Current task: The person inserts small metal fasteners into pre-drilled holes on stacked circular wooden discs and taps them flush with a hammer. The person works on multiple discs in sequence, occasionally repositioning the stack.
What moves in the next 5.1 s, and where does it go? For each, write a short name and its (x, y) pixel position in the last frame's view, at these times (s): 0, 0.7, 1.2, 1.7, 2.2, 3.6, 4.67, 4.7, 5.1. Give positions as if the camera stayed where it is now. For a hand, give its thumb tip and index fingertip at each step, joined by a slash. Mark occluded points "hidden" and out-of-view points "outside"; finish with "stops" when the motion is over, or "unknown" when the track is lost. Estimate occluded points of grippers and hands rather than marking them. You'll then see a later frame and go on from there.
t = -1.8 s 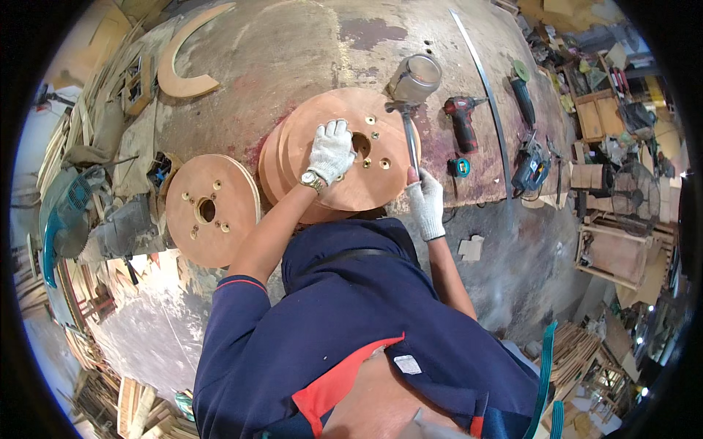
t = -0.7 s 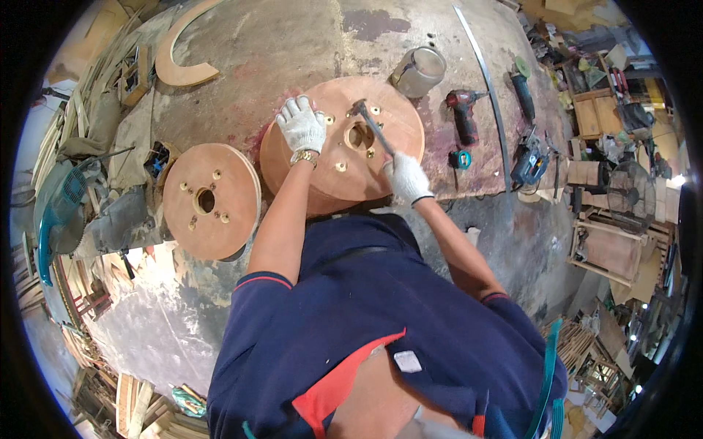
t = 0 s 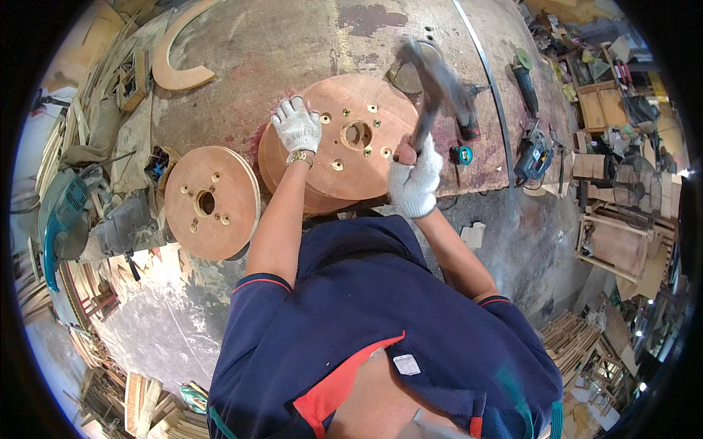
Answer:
claw hammer: (425, 115) (435, 142) (455, 146) (457, 148) (455, 150) (426, 143) (350, 174) (358, 172) (364, 169)
left hand: (310, 106)/(294, 96) (300, 106)/(284, 91) (434, 111)/(437, 104) (423, 97)/(425, 86) (425, 101)/(421, 93) (332, 138)/(323, 137) (311, 117)/(296, 108) (315, 118)/(300, 108) (308, 116)/(294, 106)
right hand: (392, 141)/(399, 131) (413, 157)/(411, 163) (422, 155)/(417, 154) (426, 148)/(420, 154) (427, 148)/(420, 152) (414, 165)/(407, 166) (386, 187)/(392, 188) (380, 192)/(389, 194) (381, 183)/(387, 180)

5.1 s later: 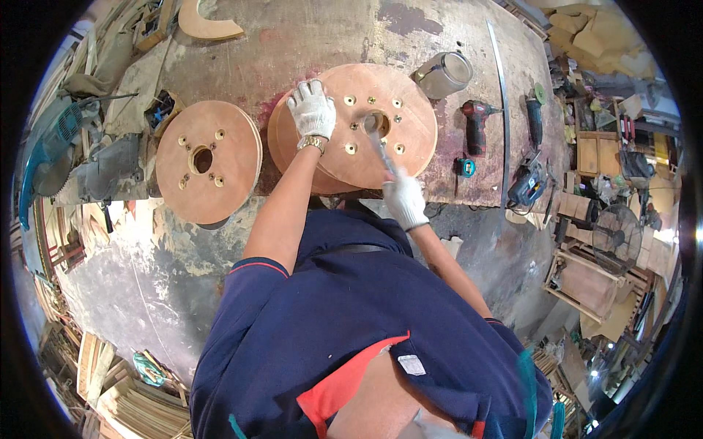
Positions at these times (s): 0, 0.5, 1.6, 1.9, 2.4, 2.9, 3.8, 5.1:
claw hammer: (383, 154) (365, 144) (448, 154) stops
round wooden disc with holes: (375, 124) (375, 124) (368, 129) (372, 130) (289, 138) (203, 156) (196, 163) (196, 163)
clear plastic jar: (444, 75) (444, 75) (444, 75) (444, 75) (444, 75) (444, 75) (460, 112) (460, 164)
small brass insert nut: (371, 100) (371, 100) (349, 115) (349, 121) (256, 131) hidden hidden hidden
small brass insert nut: (354, 126) hidden (356, 145) (361, 149) (280, 159) hidden hidden hidden
left hand: (326, 93)/(315, 80) (323, 90)/(311, 81) (317, 151)/(296, 137) (316, 161)/(307, 157) (227, 165)/(236, 164) (203, 197)/(177, 212) (232, 186)/(206, 192) (232, 185)/(206, 189)
right hand: (388, 174)/(393, 171) (373, 173)/(379, 172) (394, 146)/(408, 140) (403, 113)/(425, 102) (349, 103)/(360, 83) (346, 134)/(348, 117) (458, 94)/(466, 100) (444, 143)/(455, 140)

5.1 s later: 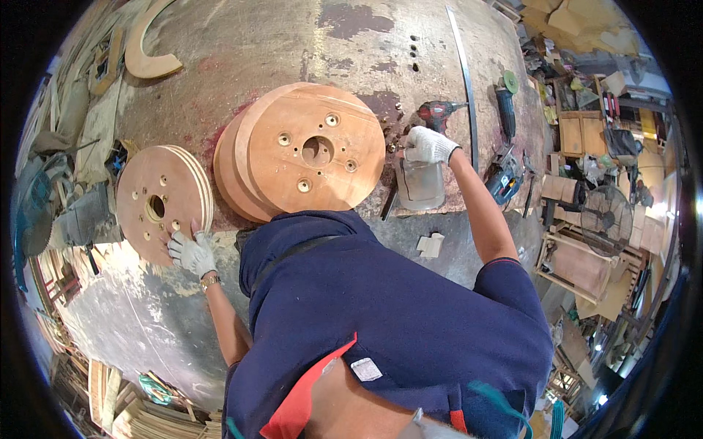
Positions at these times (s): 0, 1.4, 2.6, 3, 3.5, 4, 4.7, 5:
claw hammer: (393, 189) (393, 189) (414, 162) (385, 172) (344, 181) (351, 168) (345, 187) (395, 185)
clear plastic jar: (420, 178) (378, 62) stops
left hand: (194, 222)/(172, 228) (277, 176)/(274, 162) (318, 166)/(311, 164) (322, 153)/(313, 139) (296, 119)/(284, 98) (292, 127)/(280, 108) (293, 128)/(284, 108) (304, 131)/(292, 115)
right hand: (401, 156)/(414, 151) (370, 130)/(367, 126) (396, 190)/(394, 192) (373, 187)/(371, 190) (350, 201)/(351, 202) (348, 197)/(351, 200) (346, 209)/(351, 212) (385, 193)/(378, 202)

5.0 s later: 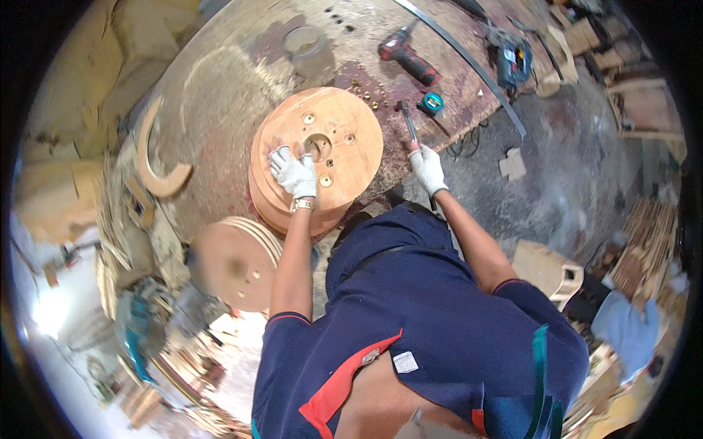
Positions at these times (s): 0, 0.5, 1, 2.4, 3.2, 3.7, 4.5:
claw hammer: (412, 131) (419, 127) (421, 126) (422, 130) (321, 91) (350, 74) (349, 119)
left hand: (304, 144)/(287, 140) (381, 111)/(375, 102) (390, 114)/(386, 108) (335, 139)/(332, 136) (305, 143)/(284, 135) (304, 138)/(281, 131) (308, 138)/(288, 131)
right hand: (411, 143)/(414, 155) (413, 137)/(412, 156) (416, 135)/(414, 153) (421, 135)/(422, 154) (350, 123)/(353, 112) (365, 115)/(361, 111) (369, 142)/(373, 138)

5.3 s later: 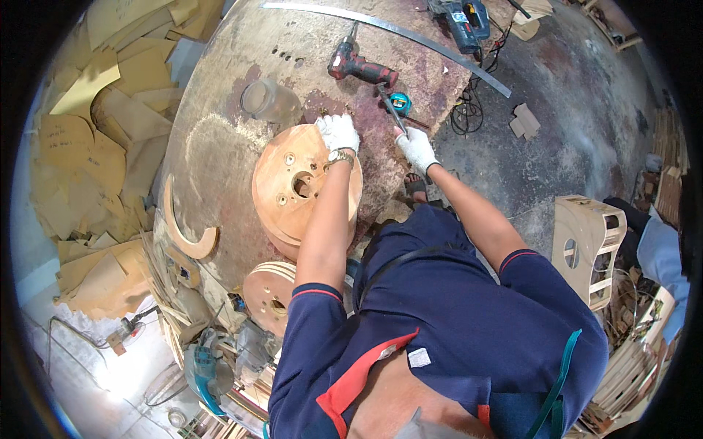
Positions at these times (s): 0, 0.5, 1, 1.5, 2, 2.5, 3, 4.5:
claw hammer: (394, 114) (399, 118) (395, 116) (362, 141) (334, 139) (307, 179) (276, 207) (296, 215)
small brass insert nut: hidden hidden (285, 206) (291, 200) (282, 214) (281, 224) stops
left hand: (349, 125)/(344, 123) (359, 122)/(354, 117) (293, 198)/(293, 197) (298, 187)/(296, 188) (293, 197)/(292, 197) (285, 206)/(278, 207) (280, 213)/(262, 217) (305, 212)/(299, 207)
right hand: (394, 129)/(402, 141) (396, 128)/(405, 139) (397, 123)/(412, 136) (372, 157)/(382, 161) (339, 155)/(349, 148) (329, 190)/(336, 182) (299, 234)/(293, 227) (309, 217)/(300, 206)

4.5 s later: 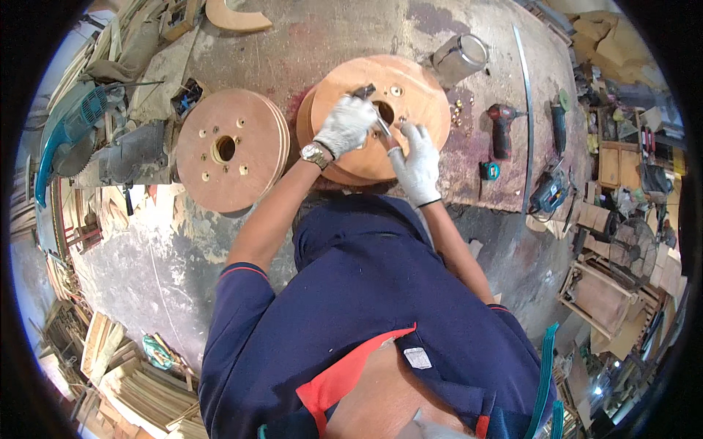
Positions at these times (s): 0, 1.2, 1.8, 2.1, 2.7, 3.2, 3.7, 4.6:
claw hammer: (381, 123) (393, 135) stops
left hand: (366, 124)/(369, 116) (380, 185)/(384, 185) (385, 196)/(392, 185) (384, 180)/(391, 180) (379, 195)/(386, 186) (371, 163)/(383, 170) (378, 173)/(388, 179) (379, 211)/(386, 200)
right hand: (393, 140)/(399, 126) (355, 186)/(357, 187) (360, 181)/(363, 183) (355, 197)/(360, 185) (358, 184)/(362, 190) (354, 173)/(357, 182) (363, 171)/(365, 178) (366, 184)/(375, 177)

